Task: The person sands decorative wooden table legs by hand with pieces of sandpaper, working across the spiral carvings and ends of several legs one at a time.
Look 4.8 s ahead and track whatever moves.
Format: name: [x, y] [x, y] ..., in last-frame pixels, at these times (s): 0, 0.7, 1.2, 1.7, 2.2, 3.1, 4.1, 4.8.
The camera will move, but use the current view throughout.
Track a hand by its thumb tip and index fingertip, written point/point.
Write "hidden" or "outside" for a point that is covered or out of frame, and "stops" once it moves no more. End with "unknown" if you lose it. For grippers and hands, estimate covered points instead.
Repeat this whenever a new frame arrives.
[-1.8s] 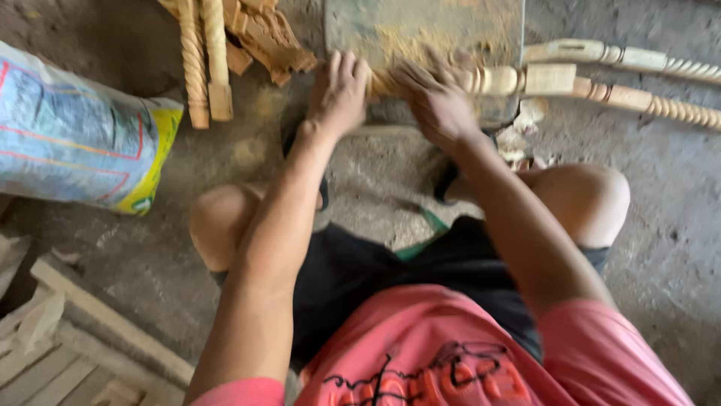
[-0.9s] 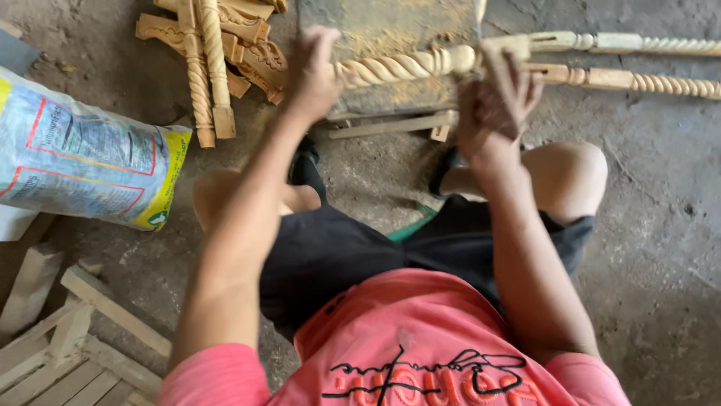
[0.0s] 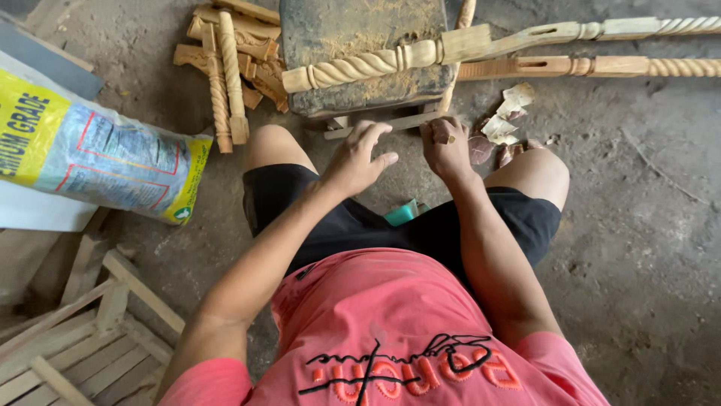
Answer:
spiral-carved wooden table leg: [386, 61] [386, 61] [386, 61] [386, 61] [386, 61] [419, 51] [403, 53] [412, 41]
reddish-brown sandpaper piece: [444, 131] [448, 123] [453, 130] [456, 130] [489, 115] [485, 62] [438, 71] [461, 50]
left hand: [396, 157]/[389, 126] [334, 156]/[322, 126] [325, 197]/[329, 173] [433, 215]/[434, 183] [474, 202]/[468, 172] [381, 113]/[360, 85] [390, 113]/[372, 93] [387, 114]/[373, 92]
right hand: [423, 127]/[427, 129] [425, 115]/[427, 113] [427, 124]/[427, 124] [438, 129]/[431, 131] [466, 115]/[473, 126] [459, 46]/[465, 51] [431, 44]/[431, 32] [451, 40]/[447, 22]

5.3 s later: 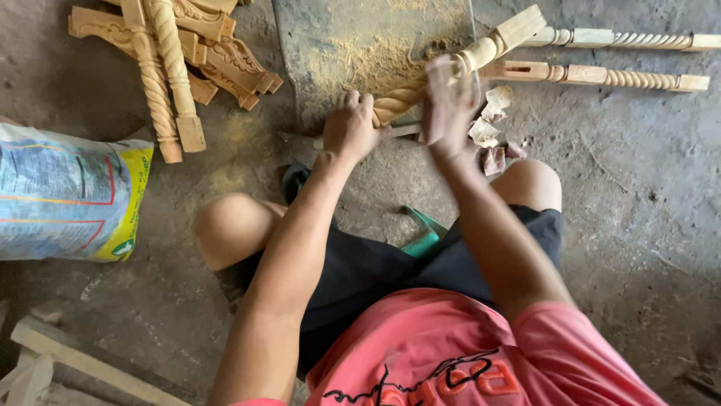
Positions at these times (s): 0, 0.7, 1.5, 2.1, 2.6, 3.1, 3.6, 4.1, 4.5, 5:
spiral-carved wooden table leg: [434, 79] [464, 47] [456, 60] [453, 101] [461, 79] [441, 108] [434, 86] [437, 79] [436, 72] [425, 74]
reddish-brown sandpaper piece: [435, 111] [494, 61] [417, 133] [463, 132] [516, 96] [452, 138] [437, 109] [460, 115] [442, 102] [446, 118]
left hand: [385, 125]/[366, 103] [394, 129]/[370, 101] [359, 117]/[353, 111] [361, 133]/[359, 123] [367, 102]/[342, 73] [347, 33]/[331, 5] [337, 40]/[330, 47] [336, 40]/[330, 47] [339, 38]/[331, 41] [341, 35]/[336, 43]
right hand: [432, 81]/[426, 69] [471, 33]/[479, 24] [400, 107]/[396, 82] [443, 103]/[424, 81] [495, 68]/[487, 55] [436, 118]/[432, 98] [424, 85]/[415, 58] [445, 95]/[426, 74] [424, 91]/[406, 83] [401, 83]/[376, 76]

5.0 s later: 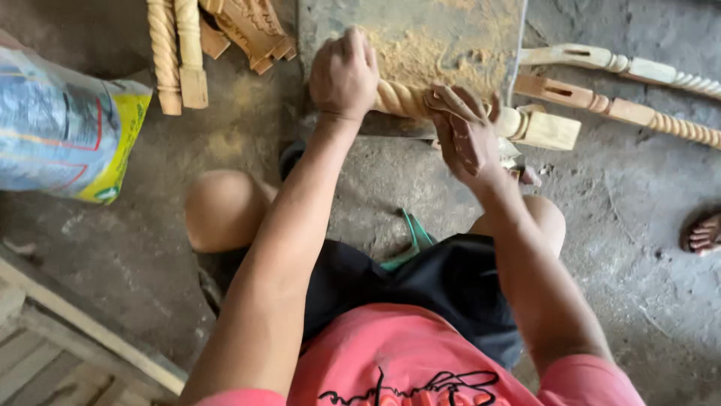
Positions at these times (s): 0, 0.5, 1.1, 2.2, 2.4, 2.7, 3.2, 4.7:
spiral-carved wooden table leg: [439, 107] [457, 96] [456, 105] [465, 112] [449, 109] [446, 117] [463, 113] [472, 117]
reddish-brown sandpaper piece: [461, 141] [410, 99] [420, 159] [525, 185] [529, 189] [522, 183] [515, 170] [414, 194]
left hand: [369, 30]/[362, 38] [364, 32]/[360, 43] [364, 22]/[356, 27] [398, 194]/[388, 173] [383, 182]/[374, 165] [408, 209]/[385, 183] [404, 185]/[395, 170] [396, 171]/[395, 155]
right hand: [422, 94]/[398, 81] [406, 81]/[395, 78] [416, 135]/[408, 98] [514, 176]/[497, 170] [514, 178]/[496, 173] [508, 172]/[491, 172] [489, 182]/[484, 177] [433, 152]/[433, 132]

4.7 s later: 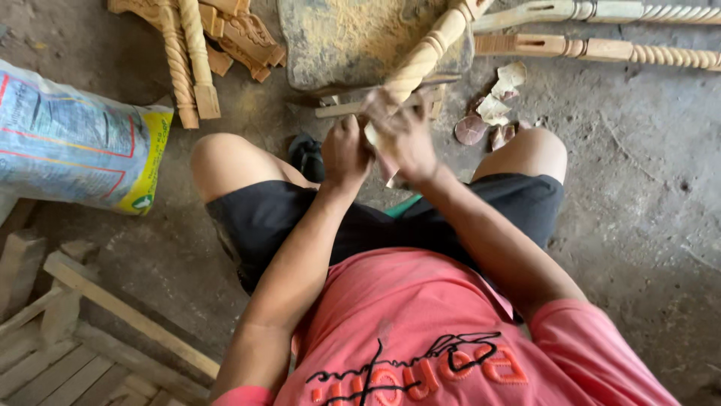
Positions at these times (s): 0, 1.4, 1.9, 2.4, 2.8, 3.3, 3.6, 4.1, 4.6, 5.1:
spiral-carved wooden table leg: [412, 70] hidden [469, 52] [455, 98] [419, 28] [357, 81] [357, 86] [366, 89] [377, 113] [381, 101]
reddish-brown sandpaper piece: [383, 152] hidden hidden hidden [527, 53] [401, 79] [409, 80] [423, 93] [388, 87] [412, 85]

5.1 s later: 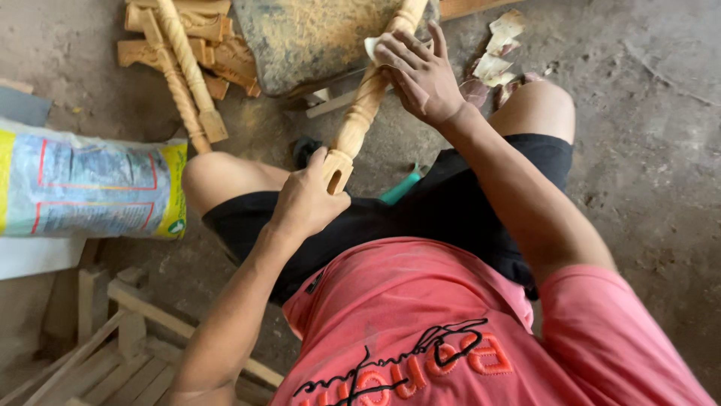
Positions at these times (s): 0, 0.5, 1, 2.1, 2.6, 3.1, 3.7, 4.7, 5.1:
reddish-brown sandpaper piece: [397, 74] [376, 157] [405, 86] [405, 127] [409, 111] [371, 98] [378, 108] [374, 115] [373, 114]
left hand: [343, 191]/[322, 144] [335, 192]/[321, 146] [335, 191]/[323, 149] [317, 166]/[315, 129] [313, 156]/[315, 118] [311, 153]/[310, 119] [306, 159]/[305, 122] [310, 167]/[309, 132] [317, 173]/[310, 132]
right hand: [391, 69]/[380, 48] [361, 152]/[345, 131] [391, 90]/[378, 75] [396, 111]/[404, 106] [389, 103]/[396, 85] [358, 87]/[374, 90] [372, 105]/[379, 106] [367, 112]/[371, 113] [365, 105]/[373, 108]

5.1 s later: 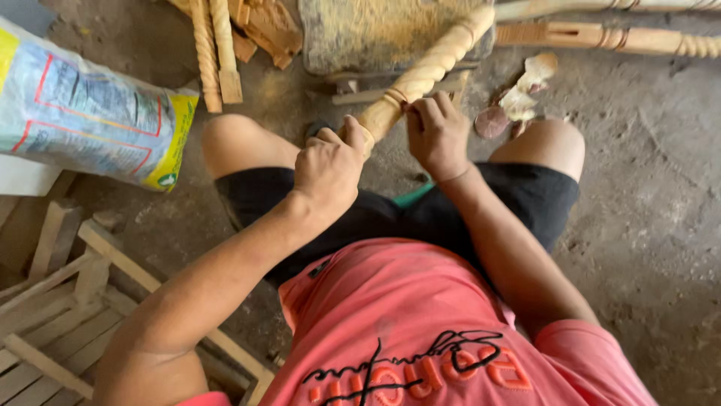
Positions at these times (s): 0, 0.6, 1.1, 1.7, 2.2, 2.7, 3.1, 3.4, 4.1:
spiral-carved wooden table leg: [408, 88] [402, 88] [404, 73] [385, 82] [383, 74] [384, 77] [386, 70] [390, 74] [393, 76]
reddish-brown sandpaper piece: [412, 113] [434, 112] [415, 76] [408, 123] [403, 91] [392, 101] [398, 91] [398, 103] [396, 92]
left hand: [339, 158]/[343, 115] [350, 173]/[342, 139] [350, 170]/[341, 148] [350, 160]/[358, 149] [362, 153]/[369, 151] [369, 152]/[369, 147] [377, 153]/[358, 140] [373, 158]/[355, 146] [365, 164]/[344, 123]
right hand: [407, 102]/[414, 106] [416, 103]/[425, 108] [413, 78]/[420, 82] [406, 99]/[413, 106] [378, 98]/[400, 105] [373, 102]/[394, 108] [389, 76]/[405, 81] [388, 82]/[402, 89] [385, 87]/[398, 93]

